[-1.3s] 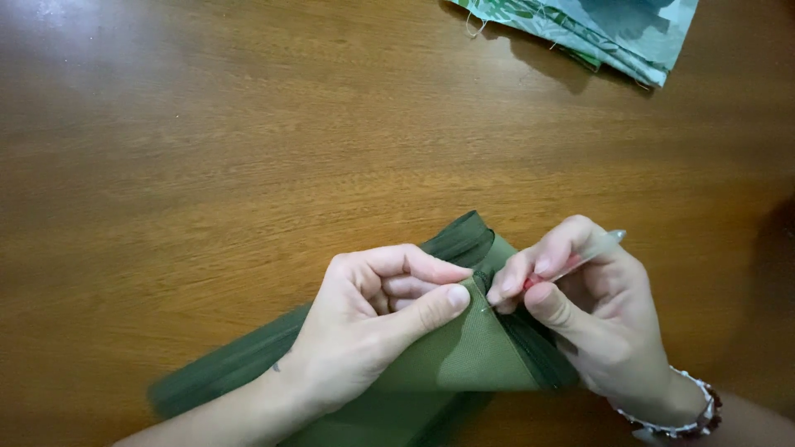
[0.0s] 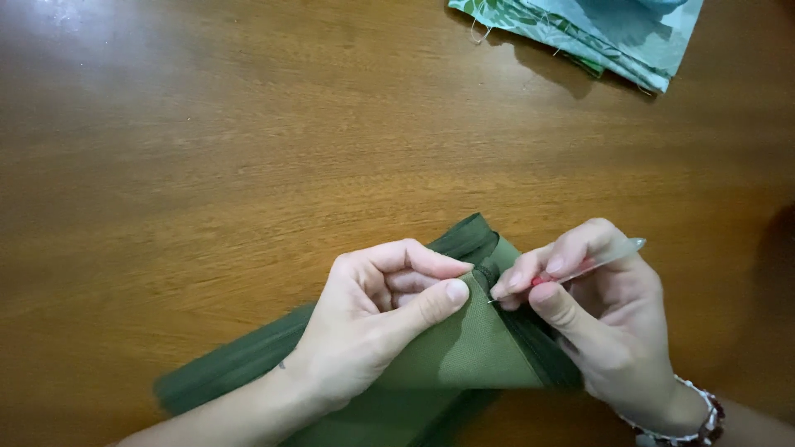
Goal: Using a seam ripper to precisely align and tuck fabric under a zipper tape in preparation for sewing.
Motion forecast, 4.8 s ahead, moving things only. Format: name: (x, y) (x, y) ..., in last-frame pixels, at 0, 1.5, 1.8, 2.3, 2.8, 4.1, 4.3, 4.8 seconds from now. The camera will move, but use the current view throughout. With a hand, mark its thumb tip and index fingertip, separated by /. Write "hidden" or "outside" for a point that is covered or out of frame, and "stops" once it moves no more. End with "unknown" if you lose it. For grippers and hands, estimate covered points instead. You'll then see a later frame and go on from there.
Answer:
clear and red seam ripper: (566, 271) (574, 276) (585, 284) (579, 286) (556, 277) (564, 270) (562, 270) (556, 273)
right hand: (536, 290)/(554, 278) (554, 295)/(567, 280) (545, 299)/(571, 292) (541, 305)/(562, 292) (542, 295)/(549, 280) (540, 286)/(553, 274) (539, 286)/(554, 275) (531, 290)/(548, 278)

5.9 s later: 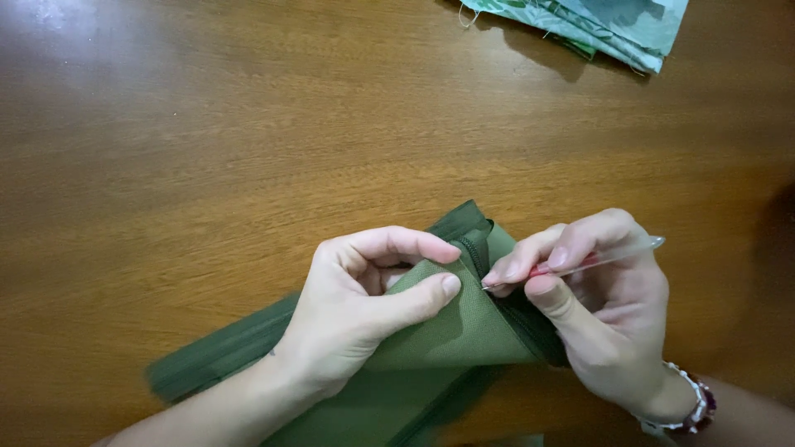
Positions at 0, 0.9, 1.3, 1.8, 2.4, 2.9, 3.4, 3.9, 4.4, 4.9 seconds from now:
clear and red seam ripper: (573, 264) (569, 262) (549, 268) (574, 261) (562, 255) (553, 258) (568, 261) (569, 259) (577, 265) (559, 262)
left hand: (455, 283)/(453, 261) (454, 283)/(451, 261) (456, 284)/(452, 263) (452, 278)/(450, 257) (455, 280)/(449, 258) (467, 299)/(443, 264) (463, 298)/(441, 261) (459, 290)/(437, 256) stops
right hand: (534, 282)/(560, 269) (535, 279)/(557, 266) (528, 286)/(543, 272) (540, 279)/(562, 265) (534, 272)/(551, 259) (530, 277)/(545, 263) (530, 280)/(554, 267) (554, 274)/(562, 260) (534, 284)/(560, 271) (522, 281)/(547, 268)

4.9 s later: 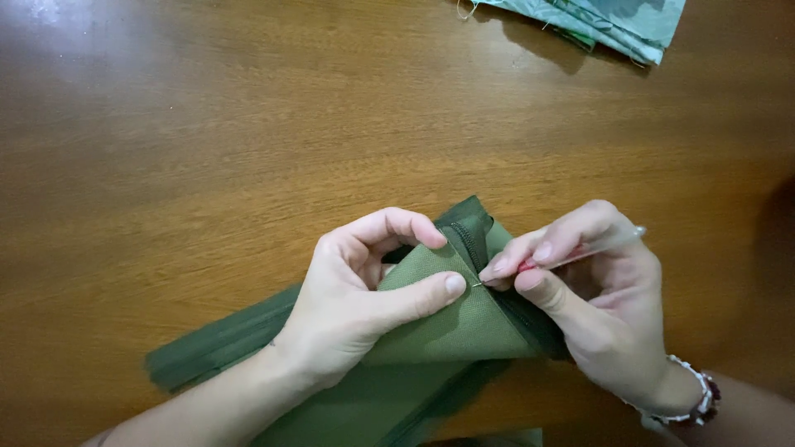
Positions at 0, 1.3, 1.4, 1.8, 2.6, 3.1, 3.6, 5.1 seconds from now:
clear and red seam ripper: (558, 257) (596, 261) (589, 266) (583, 268) (549, 245) (535, 245) (569, 237) (545, 270)
olive green fabric with zipper: (405, 339) (393, 344) (393, 342) (391, 342) (393, 344) (393, 348) (394, 345) (419, 382)
left hand: (457, 284)/(437, 250) (452, 274)/(435, 242) (451, 270)/(434, 239) (450, 274)/(432, 240) (450, 274)/(430, 243) (454, 279)/(434, 248) (450, 274)/(433, 243) (499, 348)/(486, 308)
right hand: (521, 276)/(547, 263) (555, 276)/(584, 262) (543, 283)/(572, 270) (536, 283)/(565, 270) (522, 262)/(542, 253) (519, 263)/(532, 249) (577, 238)/(555, 239) (542, 243)/(527, 272)

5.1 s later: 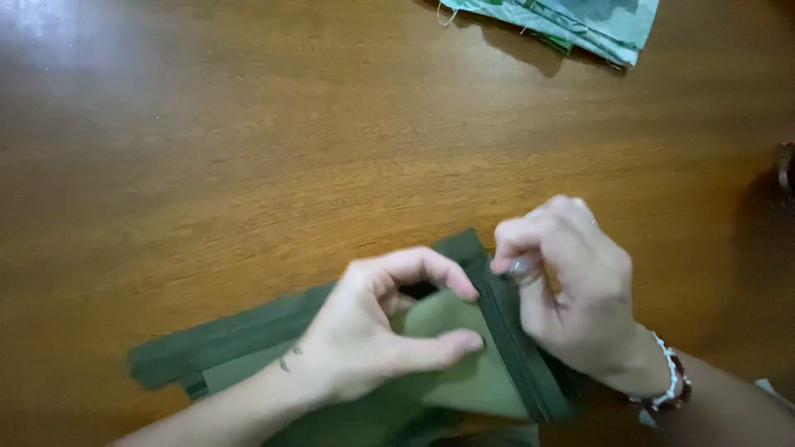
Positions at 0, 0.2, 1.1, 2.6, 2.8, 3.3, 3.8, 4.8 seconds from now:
clear and red seam ripper: (522, 266) (551, 204) (596, 291) (563, 258) (541, 244) (547, 242) (543, 247) (557, 248)
olive green fabric with zipper: (404, 379) (413, 373) (383, 333) (379, 343) (384, 344) (382, 342) (381, 343) (376, 343)
left hand: (480, 343)/(467, 304) (471, 325)/(456, 288) (427, 255)/(456, 229) (449, 311)/(456, 226) (447, 312)/(454, 228) (448, 310)/(456, 223) (446, 311)/(456, 225) (440, 307)/(452, 224)
right hand: (518, 240)/(505, 268) (543, 184)/(533, 200) (551, 312)/(535, 301) (517, 277)/(554, 252) (508, 267)/(532, 246) (512, 266)/(541, 241) (509, 266)/(536, 248) (529, 272)/(550, 247)

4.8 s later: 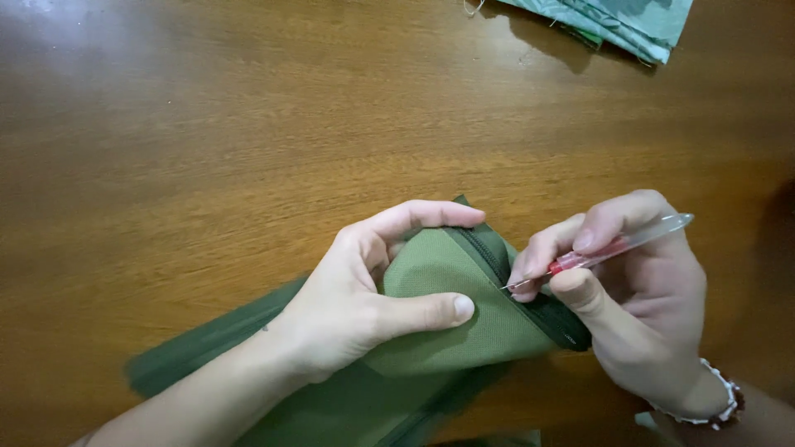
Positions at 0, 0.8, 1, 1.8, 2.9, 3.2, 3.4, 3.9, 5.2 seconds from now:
clear and red seam ripper: (596, 253) (575, 244) (571, 242) (572, 240) (568, 244) (586, 250) (590, 252) (565, 242) (580, 256)
left hand: (469, 311)/(481, 223) (473, 311)/(482, 221) (472, 309)/(479, 222) (472, 308)/(479, 219) (474, 308)/(481, 219) (472, 309)/(481, 219) (472, 309)/(481, 219) (472, 309)/(480, 220) (474, 303)/(476, 239)
right hand: (566, 278)/(588, 252) (547, 266)/(567, 248) (545, 260)/(562, 246) (555, 257)/(563, 240) (551, 266)/(560, 245) (558, 270)/(579, 248) (561, 270)/(581, 248) (545, 260)/(558, 243) (550, 277)/(573, 256)

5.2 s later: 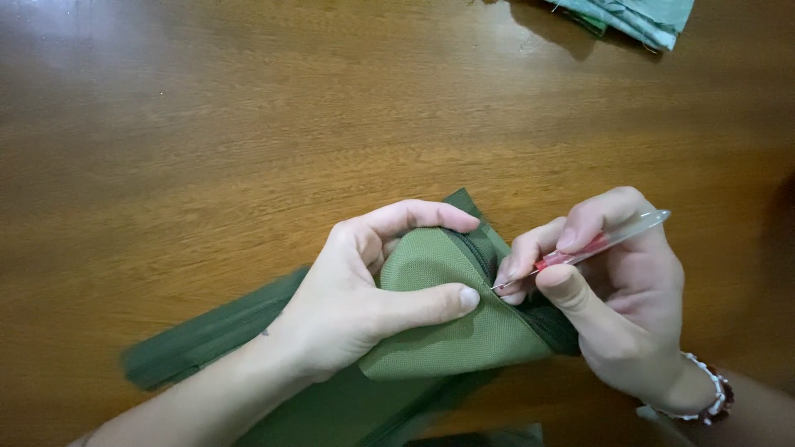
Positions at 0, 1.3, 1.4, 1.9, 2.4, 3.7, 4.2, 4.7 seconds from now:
clear and red seam ripper: (580, 251) (524, 243) (518, 242) (509, 247) (607, 280) (554, 242) (533, 241) (545, 245)
right hand: (550, 273)/(573, 251) (513, 255)/(518, 245) (509, 253)/(511, 243) (508, 253)/(504, 244) (560, 291)/(598, 270) (531, 264)/(548, 246) (520, 256)/(530, 244) (527, 263)/(545, 248)

